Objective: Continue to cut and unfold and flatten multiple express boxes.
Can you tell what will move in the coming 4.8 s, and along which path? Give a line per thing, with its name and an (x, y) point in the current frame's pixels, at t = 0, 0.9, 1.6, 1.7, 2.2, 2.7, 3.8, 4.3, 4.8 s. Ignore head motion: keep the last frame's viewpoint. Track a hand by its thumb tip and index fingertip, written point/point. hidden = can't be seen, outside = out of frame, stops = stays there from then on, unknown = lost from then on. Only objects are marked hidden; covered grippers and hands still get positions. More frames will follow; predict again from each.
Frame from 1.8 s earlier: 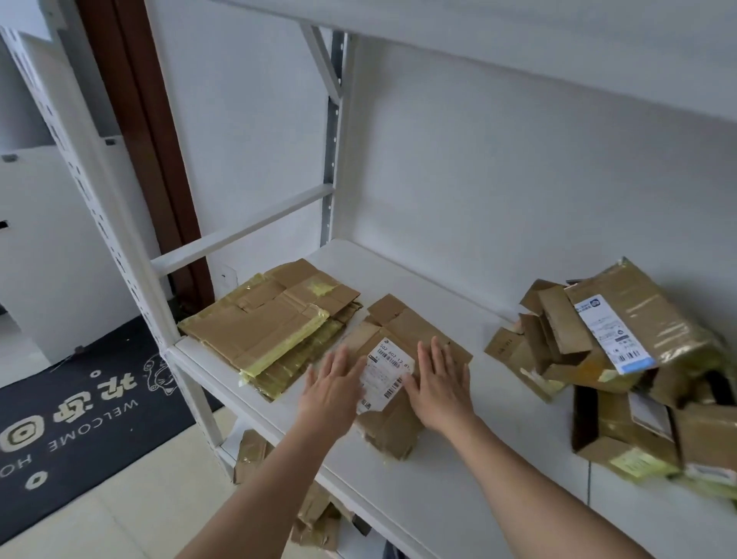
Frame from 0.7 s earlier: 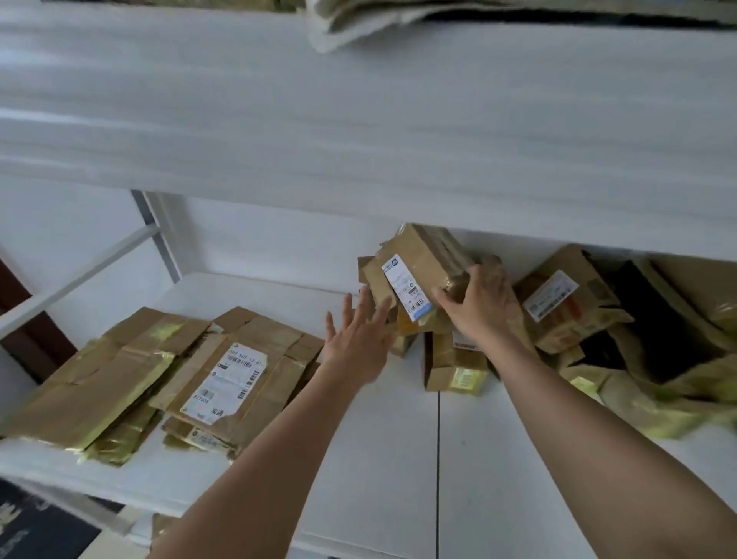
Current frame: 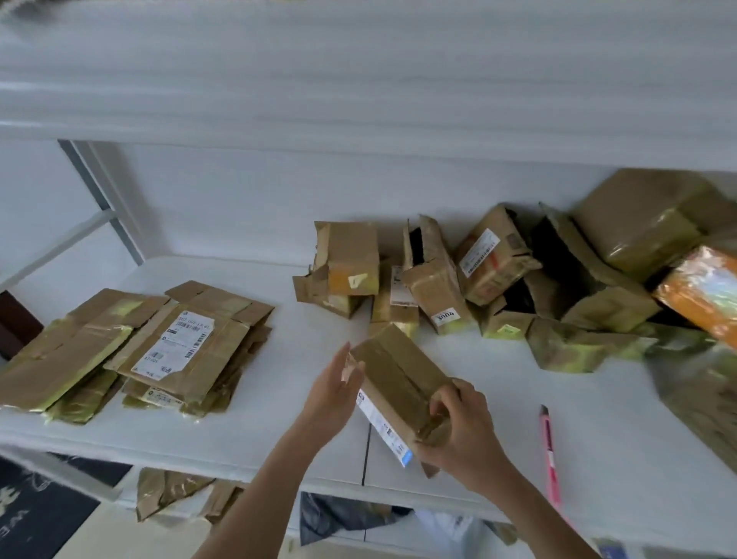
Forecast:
cardboard box with blue-and-white label: (398, 392) (453, 443) (450, 441) (449, 443) (451, 443) (451, 445) (463, 458) (456, 442) (455, 441)
pink utility knife: (550, 458) (545, 449) (483, 403) (482, 404) (477, 403) (521, 456) (577, 457) (585, 442) (582, 442)
left hand: (363, 363)/(351, 341) (442, 445)/(415, 399) (445, 443)/(416, 402) (444, 443)/(416, 402) (442, 444)/(416, 403) (444, 442)/(422, 399) (472, 444)/(413, 417) (478, 445)/(445, 396) (475, 444)/(447, 399)
right hand: (413, 451)/(435, 417) (560, 448)/(564, 443) (462, 393)/(458, 389) (461, 392)/(456, 388) (457, 391)/(456, 396) (491, 450)/(505, 466) (551, 431)/(551, 432) (569, 424)/(559, 422) (560, 419)/(550, 423)

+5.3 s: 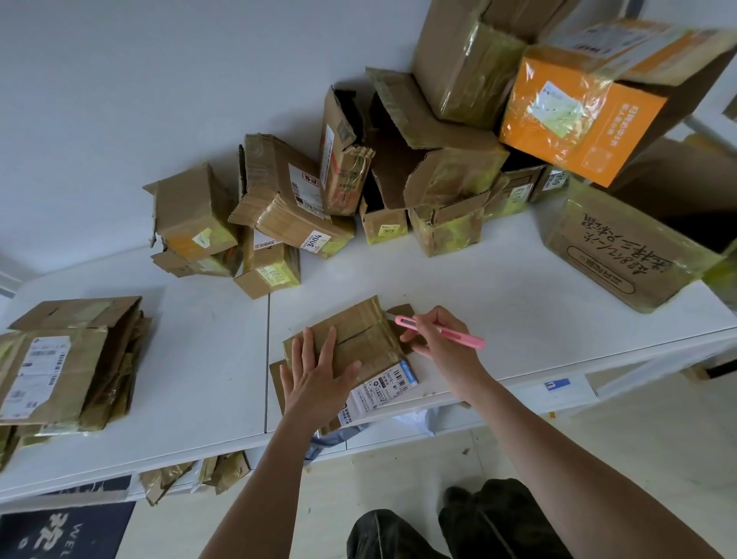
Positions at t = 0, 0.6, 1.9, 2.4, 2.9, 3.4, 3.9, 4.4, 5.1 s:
cardboard box with blue-and-white label: (348, 357) (349, 355) (340, 351) (337, 351) (337, 350) (337, 350) (337, 350) (332, 360) (319, 377)
pink utility knife: (438, 330) (439, 329) (418, 338) (430, 353) (441, 380) (442, 379) (470, 335) (453, 335) (453, 335)
left hand: (356, 359)/(330, 326) (358, 357)/(330, 324) (327, 356)/(291, 335) (355, 375)/(322, 325) (355, 374)/(322, 325) (354, 374)/(322, 326) (350, 363)/(324, 325) (344, 373)/(315, 333) (317, 382)/(287, 389)
right hand: (412, 320)/(415, 331) (416, 320)/(419, 332) (397, 321)/(398, 325) (409, 336)/(410, 345) (419, 363)/(420, 378) (420, 362)/(421, 376) (480, 329)/(460, 309) (352, 353)/(344, 327) (328, 367)/(331, 333)

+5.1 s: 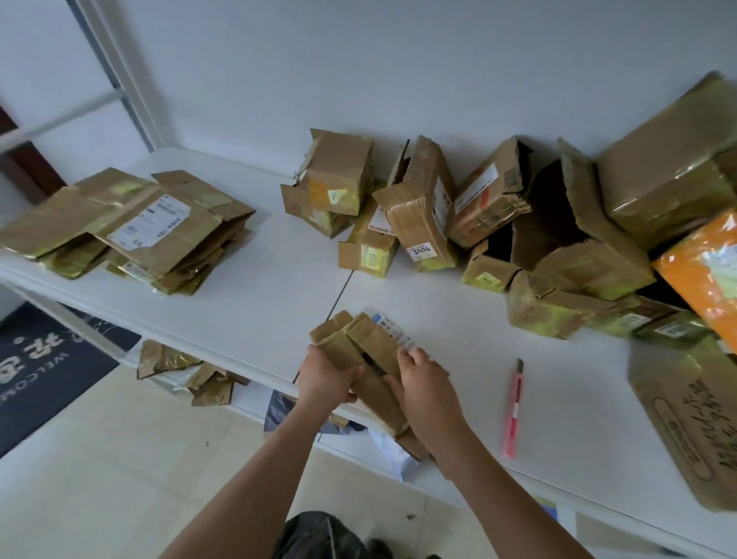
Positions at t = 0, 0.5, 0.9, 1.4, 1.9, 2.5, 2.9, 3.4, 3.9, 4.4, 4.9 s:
cardboard box with blue-and-white label: (368, 367) (380, 367) (379, 373) (382, 377) (371, 380) (370, 378) (375, 387) (382, 338) (378, 363) (380, 367) (380, 374)
left hand: (363, 369)/(333, 359) (361, 372)/(333, 358) (360, 372)/(333, 356) (372, 352)/(356, 350) (340, 375)/(342, 361) (355, 363)/(339, 321) (348, 348)/(341, 362) (302, 310)/(336, 315) (325, 377)/(314, 333) (357, 376)/(345, 337) (330, 345)/(310, 342)
right hand: (385, 363)/(399, 335) (427, 333)/(429, 358) (418, 356)/(424, 347) (421, 370)/(417, 357) (421, 372)/(416, 359) (396, 390)/(424, 358) (396, 389)/(436, 352) (435, 395)/(391, 361) (422, 388)/(422, 362) (403, 372)/(417, 342) (407, 383)/(415, 349)

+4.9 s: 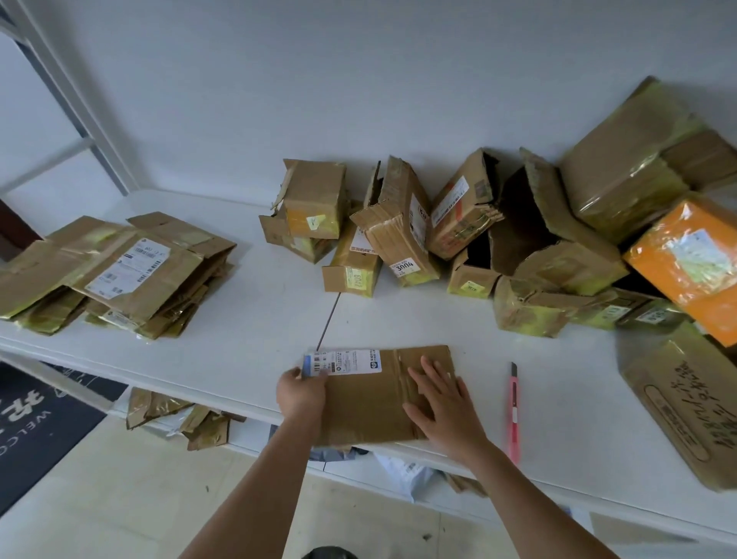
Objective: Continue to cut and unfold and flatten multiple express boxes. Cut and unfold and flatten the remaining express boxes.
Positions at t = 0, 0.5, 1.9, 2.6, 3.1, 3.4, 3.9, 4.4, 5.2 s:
cardboard box with blue-and-white label: (378, 394) (256, 332) (160, 287) (155, 277) stops
small cardboard box with orange-yellow tape: (313, 198) (313, 198) (313, 198) (313, 198) (310, 200) (318, 205) (300, 272) (414, 364) (426, 376)
pink utility knife: (514, 413) (514, 413) (514, 413) (514, 413) (514, 413) (514, 413) (514, 413) (514, 413) (510, 396)
left hand: (324, 371)/(304, 370) (164, 354)/(169, 356) (128, 292)/(128, 267) (129, 286)/(118, 253) (230, 232)/(242, 211) (275, 216)/(280, 215) (274, 285)/(279, 294) (368, 328)/(370, 342) (411, 341)/(389, 330)
right hand: (406, 401)/(409, 365) (300, 334)/(342, 291) (164, 272)/(176, 249) (162, 263)/(175, 240) (299, 215)/(332, 190) (312, 209)/(343, 201) (287, 266)/(305, 255) (401, 394)/(417, 354) (503, 388)/(514, 387)

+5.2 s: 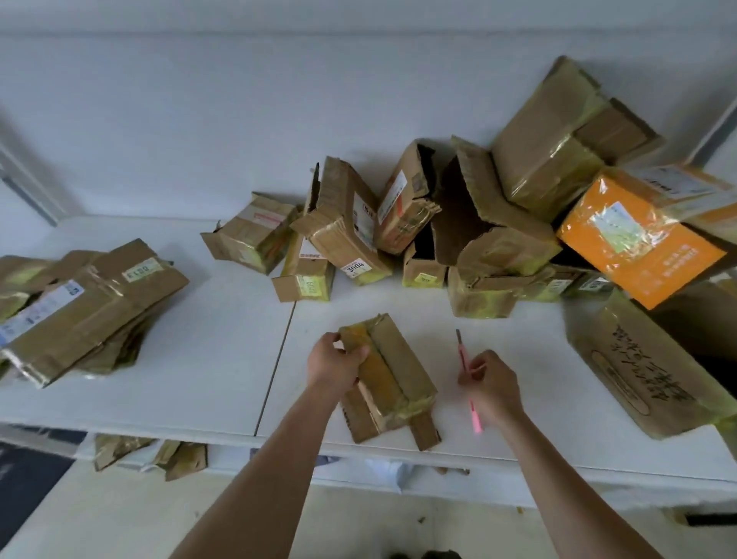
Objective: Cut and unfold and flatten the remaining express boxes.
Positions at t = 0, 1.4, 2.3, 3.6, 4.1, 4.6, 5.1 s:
small cardboard box with orange-yellow tape: (388, 375) (379, 380) (376, 364) (382, 362) (384, 363) (376, 381) (375, 363)
pink utility knife: (469, 383) (410, 372) (506, 394) (472, 372) (476, 410) (480, 414) (463, 385)
left hand: (365, 345)/(344, 336) (359, 346)/(342, 337) (359, 352)/(347, 315) (382, 359)/(360, 318) (383, 363)/(365, 327) (371, 352)/(326, 334) (379, 356)/(345, 345)
right hand: (460, 377)/(470, 374) (382, 361)/(389, 366) (488, 370)/(479, 380) (455, 350)/(454, 360) (455, 389)/(457, 399) (466, 388)/(465, 393) (451, 362)/(451, 362)

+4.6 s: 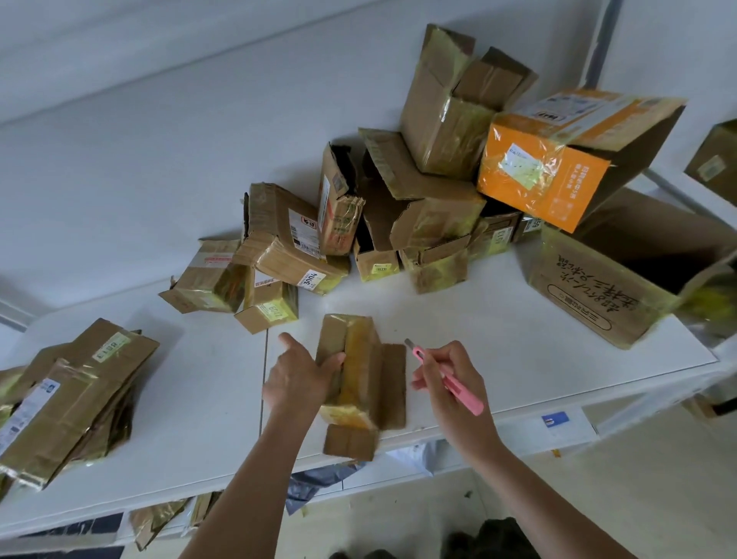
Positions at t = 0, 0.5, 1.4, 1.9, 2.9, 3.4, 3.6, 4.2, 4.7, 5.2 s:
small cardboard box with orange-yellow tape: (355, 378) (348, 362) (351, 361) (353, 360) (352, 361) (351, 360) (352, 359) (350, 360) (351, 358) (332, 362)
pink utility knife: (446, 378) (428, 357) (427, 363) (427, 388) (421, 396) (420, 380) (426, 393) (419, 396) (460, 352) (442, 350)
left hand: (340, 352)/(293, 349) (347, 354)/(315, 354) (354, 363)/(341, 320) (356, 364)/(340, 320) (356, 364)/(341, 319) (356, 364)/(342, 319) (358, 363)/(341, 319) (358, 364)/(341, 320) (359, 363)/(342, 318) (313, 362)/(268, 349)
right hand: (426, 359)/(426, 364) (410, 339)/(411, 339) (409, 340)/(412, 350) (407, 366)/(410, 374) (402, 373)/(406, 381) (403, 355)/(407, 365) (406, 375)/(408, 384) (398, 375)/(400, 386) (466, 372)/(456, 331) (360, 364)/(365, 348)

